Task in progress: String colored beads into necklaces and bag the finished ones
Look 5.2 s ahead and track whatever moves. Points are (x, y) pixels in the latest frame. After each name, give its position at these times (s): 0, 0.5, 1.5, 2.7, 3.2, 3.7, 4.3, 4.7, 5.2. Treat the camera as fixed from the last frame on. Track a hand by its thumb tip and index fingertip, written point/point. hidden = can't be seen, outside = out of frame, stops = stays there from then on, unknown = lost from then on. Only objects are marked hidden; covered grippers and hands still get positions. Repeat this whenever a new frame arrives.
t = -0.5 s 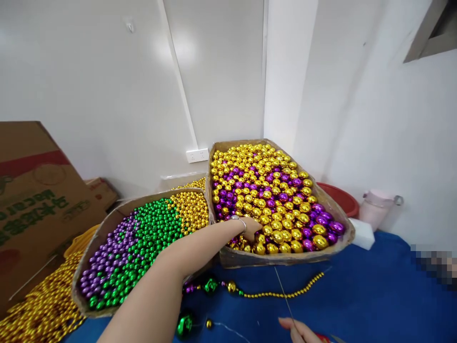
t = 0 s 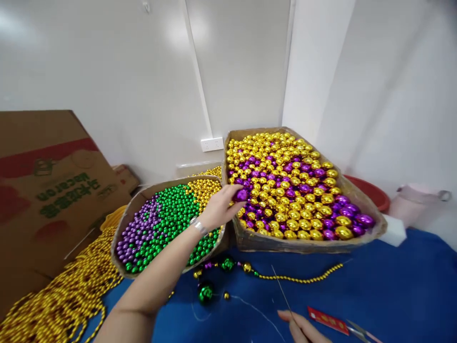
purple oval bead: (242, 194) (192, 237) (192, 281) (183, 319) (190, 329) (216, 329) (215, 327) (217, 326) (218, 324)
gold oval bead: hidden hidden (184, 264) (184, 264) (184, 264) (184, 264) (184, 264) (185, 264) (181, 282)
small green bead: hidden hidden hidden hidden hidden hidden (181, 294) (209, 312) (211, 310)
long beading needle: hidden (235, 296) (220, 317) (213, 336) (216, 338) (204, 310) (204, 308) (202, 301) (203, 298)
left hand: (244, 203)/(245, 188) (196, 241)/(195, 230) (190, 280)/(194, 270) (183, 326)/(184, 305) (182, 329)/(189, 299) (175, 253)/(178, 248) (177, 291)/(188, 286) (190, 267)/(192, 254) (174, 275)/(185, 269)

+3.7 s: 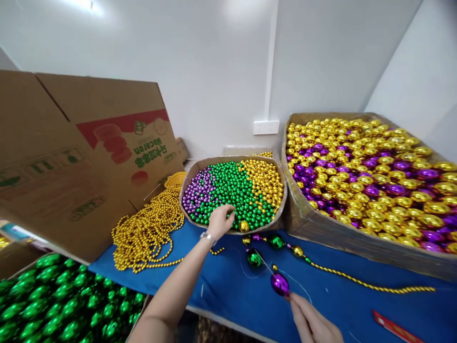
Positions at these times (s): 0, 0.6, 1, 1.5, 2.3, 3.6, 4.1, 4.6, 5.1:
purple oval bead: (280, 284) (280, 282) (281, 282) (282, 282) (281, 282) (284, 288) (285, 289) (285, 291) (288, 292)
gold oval bead: (243, 226) (243, 226) (246, 225) (250, 237) (261, 253) (270, 264) stops
small green bead: hidden (254, 244) (273, 269) (273, 268) (273, 269) (277, 277) stops
small purple bead: hidden hidden hidden hidden hidden hidden hidden (226, 208) (255, 241)
long beading needle: (266, 266) (267, 264) (265, 258) (264, 256) (267, 263) hidden hidden (261, 251) (260, 251)
left hand: (237, 214)/(238, 211) (253, 241)/(259, 241) (251, 229)/(252, 219) (245, 229)/(252, 228) (263, 256)/(265, 241) (273, 276)/(272, 253) (215, 202)/(217, 197) (225, 206)/(227, 204) (254, 238)/(255, 235)

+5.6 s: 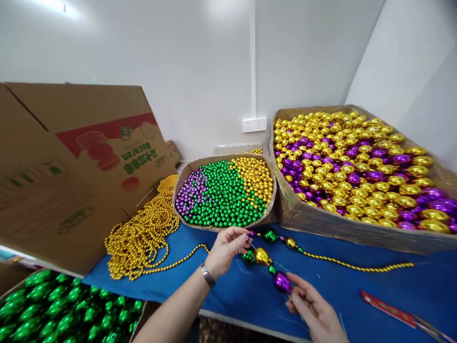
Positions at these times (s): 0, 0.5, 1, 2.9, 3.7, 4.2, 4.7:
purple oval bead: (283, 283) (281, 279) (219, 266) stops
gold oval bead: (262, 256) (262, 257) (282, 273) (237, 267) (240, 272) stops
small green bead: (272, 270) (272, 269) hidden hidden (230, 273) stops
small purple bead: (248, 240) (253, 246) hidden (248, 273) stops
large green bead: hidden hidden hidden hidden hidden (208, 254) (223, 254)
long beading needle: (253, 247) hidden hidden outside (348, 247) (251, 283) (258, 292)
left hand: (247, 235)/(248, 233) (256, 248)/(254, 241) (288, 258)/(288, 259) (229, 271)/(236, 255) unknown
right hand: (294, 289)/(287, 273) (292, 288)/(286, 273) (293, 276)/(283, 259) outside (341, 274)/(329, 267) (279, 321)/(266, 304) (282, 323)/(269, 308)

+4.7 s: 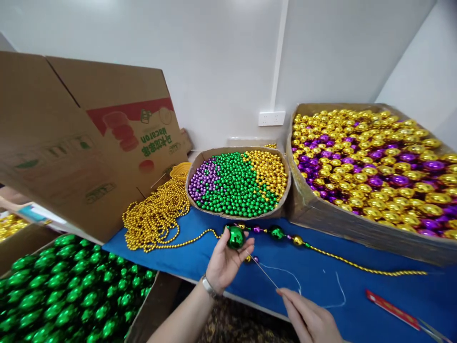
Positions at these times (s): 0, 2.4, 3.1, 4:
large green bead: (236, 237) (289, 260) (286, 261) (284, 265)
small gold bead: hidden (271, 207) (271, 226) (308, 239)
long beading needle: (266, 274) (291, 243) (283, 244) hidden
left hand: (229, 228)/(239, 229) (274, 204)/(276, 203) (272, 220)/(274, 221) (316, 231)/(318, 233)
right hand: (289, 303)/(276, 290) (319, 289)/(304, 278) (312, 287)/(301, 277) (310, 255)/(300, 240)

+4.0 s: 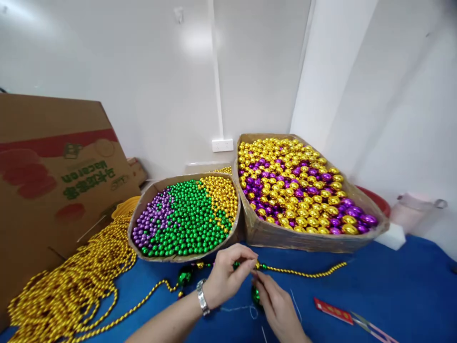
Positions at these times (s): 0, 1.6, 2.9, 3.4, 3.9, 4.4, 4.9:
large green bead: (257, 294) (256, 308) stops
small gold bead: (257, 266) hidden (253, 332) stops
purple oval bead: hidden (233, 201) (212, 254) (219, 268) (233, 281) (245, 292) (243, 295)
gold oval bead: hidden (226, 204) (206, 245) stops
long beading needle: hidden hidden (236, 282) (239, 289) (244, 293) (232, 276) (229, 277)
left hand: (253, 261)/(257, 261) (237, 205)/(239, 196) (211, 252)/(215, 244) (223, 272)/(223, 257) (219, 266)/(220, 254) (197, 238)/(201, 236) (209, 254)/(212, 250)

